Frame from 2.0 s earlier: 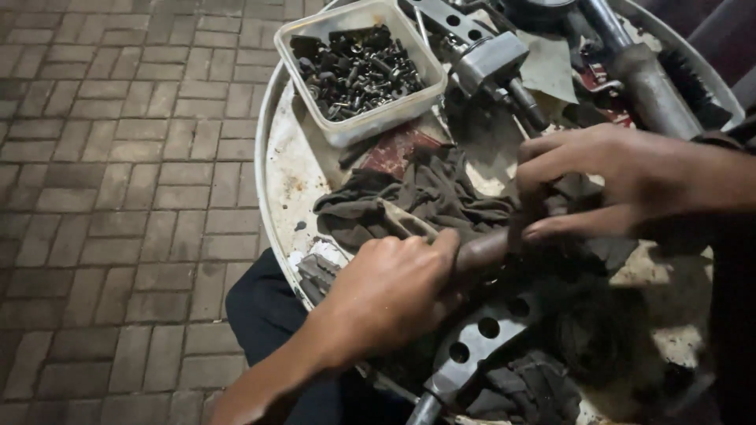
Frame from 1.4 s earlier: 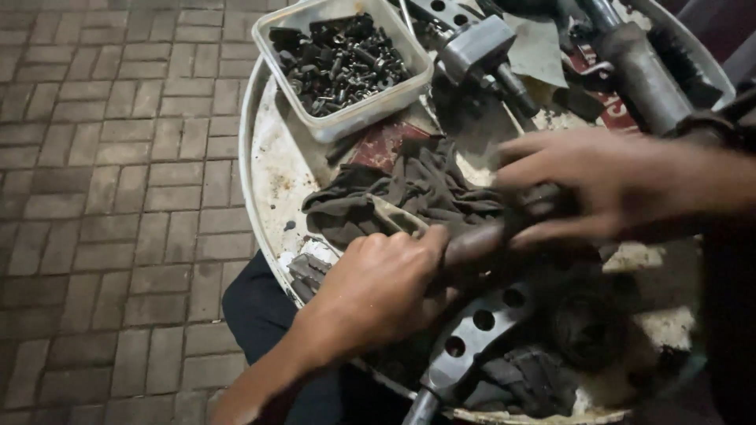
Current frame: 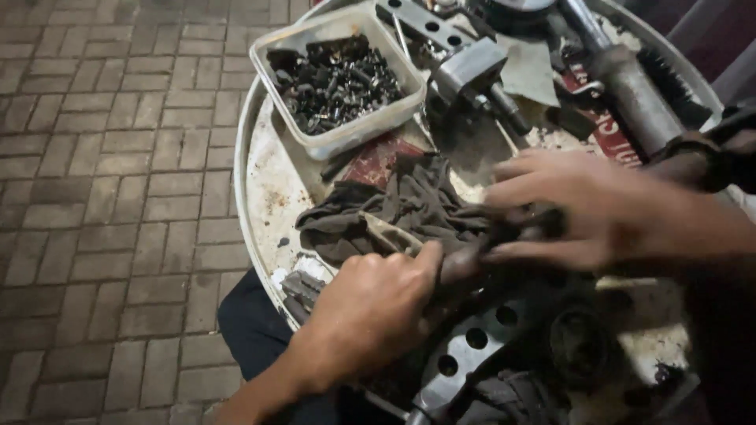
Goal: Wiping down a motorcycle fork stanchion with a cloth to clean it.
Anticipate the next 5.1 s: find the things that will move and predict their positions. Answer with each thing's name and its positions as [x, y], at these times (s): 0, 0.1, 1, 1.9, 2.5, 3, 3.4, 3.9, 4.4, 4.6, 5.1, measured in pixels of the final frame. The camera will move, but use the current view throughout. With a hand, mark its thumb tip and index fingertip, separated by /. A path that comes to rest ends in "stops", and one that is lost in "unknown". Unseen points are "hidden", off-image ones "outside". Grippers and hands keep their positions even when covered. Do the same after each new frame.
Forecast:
small dark abrasive cloth: [506, 234] [471, 246] [501, 231] [512, 229] [469, 249] [488, 242] [471, 233] [504, 237] [468, 243] [504, 231] [549, 221]
left hand: [436, 306]/[424, 275] [440, 304]/[429, 263] [451, 306]/[424, 277] [446, 303]/[422, 277] [448, 299]/[423, 269] [449, 301]/[423, 274] [448, 301]/[427, 270] [458, 296]/[431, 273] stops
right hand: [501, 255]/[496, 233] [464, 278]/[472, 266] [483, 249]/[513, 236] [502, 244]/[515, 230] [465, 280]/[495, 258] [474, 267]/[504, 248] [465, 245]/[457, 228] [514, 252]/[491, 222] [452, 258]/[452, 241] [497, 239]/[482, 220] [546, 249]/[535, 225]

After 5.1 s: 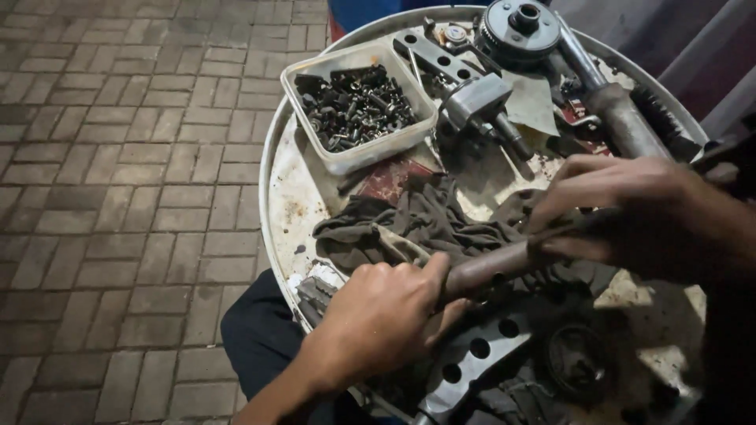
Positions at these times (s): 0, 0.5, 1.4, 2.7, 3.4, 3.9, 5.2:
rusty metal fork tube with black yoke: [573, 236] [563, 236] stops
small dark abrasive cloth: [549, 237] [512, 252] [516, 244] [489, 256] [494, 254] [518, 245] [495, 254]
right hand: [546, 263]/[536, 240] [515, 264]/[517, 259] [517, 247]/[516, 236] [484, 284]/[501, 267] [484, 270]/[480, 251] [515, 264]/[503, 230] [483, 274]/[493, 259]

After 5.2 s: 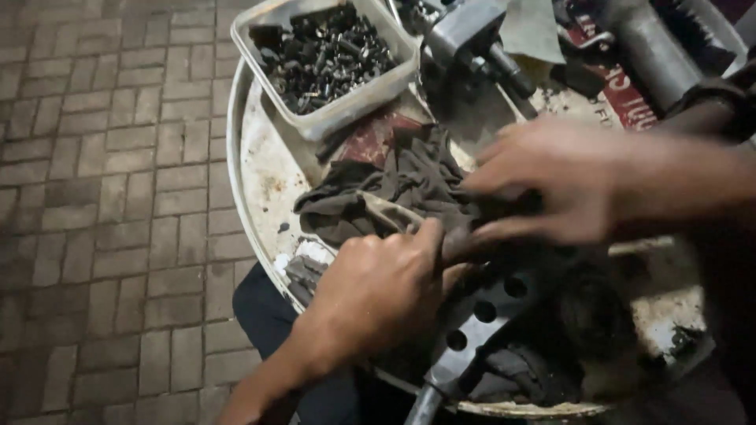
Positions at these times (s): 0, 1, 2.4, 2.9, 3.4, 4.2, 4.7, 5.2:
rusty metal fork tube with black yoke: [567, 188] [569, 184] [563, 192] [571, 189] [585, 183] [578, 188] stops
small dark abrasive cloth: [493, 215] [499, 215] [548, 192] [509, 219] [665, 165] [516, 225] [675, 158] [638, 175]
right hand: [480, 239]/[490, 220] [496, 240]/[515, 220] [525, 198]/[549, 183] [506, 221]/[532, 212] [664, 165]/[703, 156] [551, 265]/[530, 227] [643, 177]/[676, 120] [637, 194]/[644, 144]

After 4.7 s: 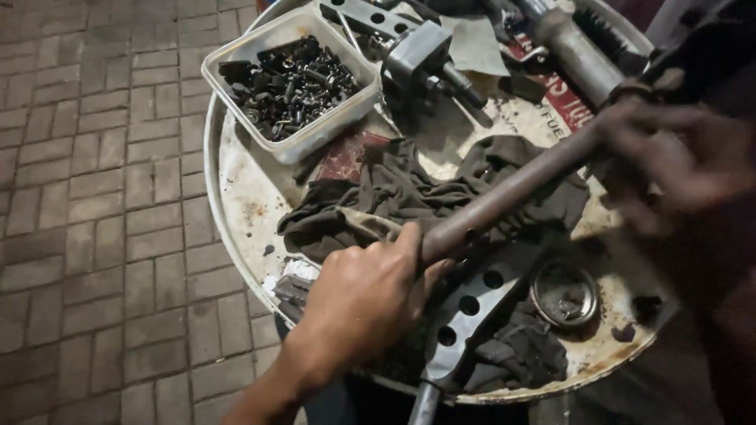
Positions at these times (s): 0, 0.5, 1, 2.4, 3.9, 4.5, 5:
small dark abrasive cloth: [602, 148] [577, 165] [496, 200] [518, 198] [462, 230] [553, 177] [451, 224]
right hand: [581, 166]/[598, 116] [578, 181]/[577, 138] [513, 254]/[505, 194] [526, 242]/[519, 188] [484, 297]/[469, 231] [549, 245]/[538, 174] [479, 296]/[463, 222]

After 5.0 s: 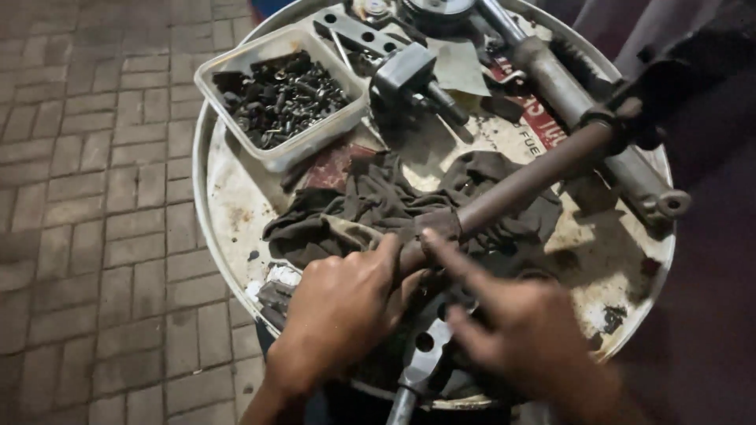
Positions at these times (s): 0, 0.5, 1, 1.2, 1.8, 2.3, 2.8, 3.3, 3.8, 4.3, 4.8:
small dark abrasive cloth: [438, 230] [567, 172] [442, 236] [553, 176] [501, 206] [435, 237] [472, 221] [547, 175] [412, 250] [518, 196] [435, 241]
left hand: [423, 275]/[390, 263] [427, 278]/[393, 266] [425, 277]/[388, 269] [428, 278]/[393, 266] [431, 279]/[396, 262] [425, 280]/[395, 265] [429, 275]/[391, 265] [426, 283]/[395, 265] [417, 293]/[395, 261] [416, 291]/[394, 263] [409, 290]/[391, 263]
right hand: [464, 300]/[449, 228] [564, 244]/[561, 180] [490, 294]/[466, 244] [554, 248]/[545, 192] [507, 227]/[507, 202] [465, 282]/[435, 248] [498, 271]/[477, 225] [535, 238]/[531, 186] [448, 309]/[420, 257] [512, 248]/[494, 195] [467, 301]/[455, 234]

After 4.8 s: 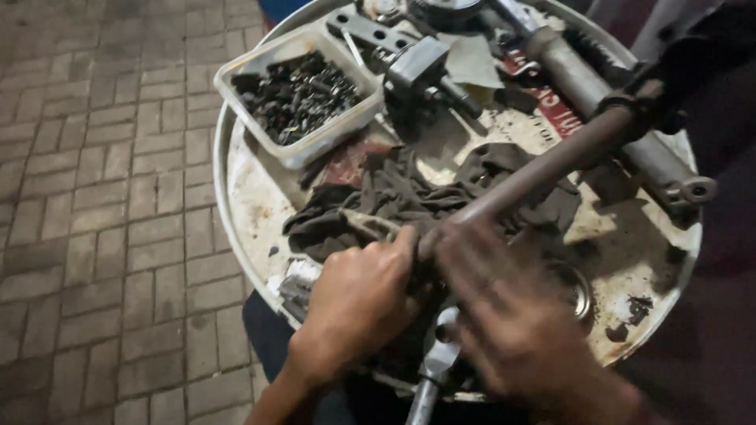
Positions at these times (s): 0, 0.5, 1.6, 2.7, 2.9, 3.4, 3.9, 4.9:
rusty metal fork tube with black yoke: [526, 183] [521, 178] [522, 184] [524, 192] [520, 185] [507, 166] [514, 165] [490, 182]
small dark abrasive cloth: [449, 234] [544, 179] [481, 212] [509, 196] [485, 205] [463, 189] [465, 190] [455, 184]
left hand: [424, 284]/[405, 258] [429, 278]/[404, 259] [432, 280]/[407, 261] [421, 288]/[414, 263] [426, 282]/[416, 261] [426, 267]/[415, 243] [431, 265]/[418, 237] [433, 249]/[405, 268]
right hand: [483, 293]/[469, 225] [532, 272]/[544, 189] [500, 273]/[484, 218] [516, 221]/[518, 212] [489, 208]/[458, 198] [469, 188]/[437, 160] [454, 179]/[449, 169] [442, 177]/[434, 173]

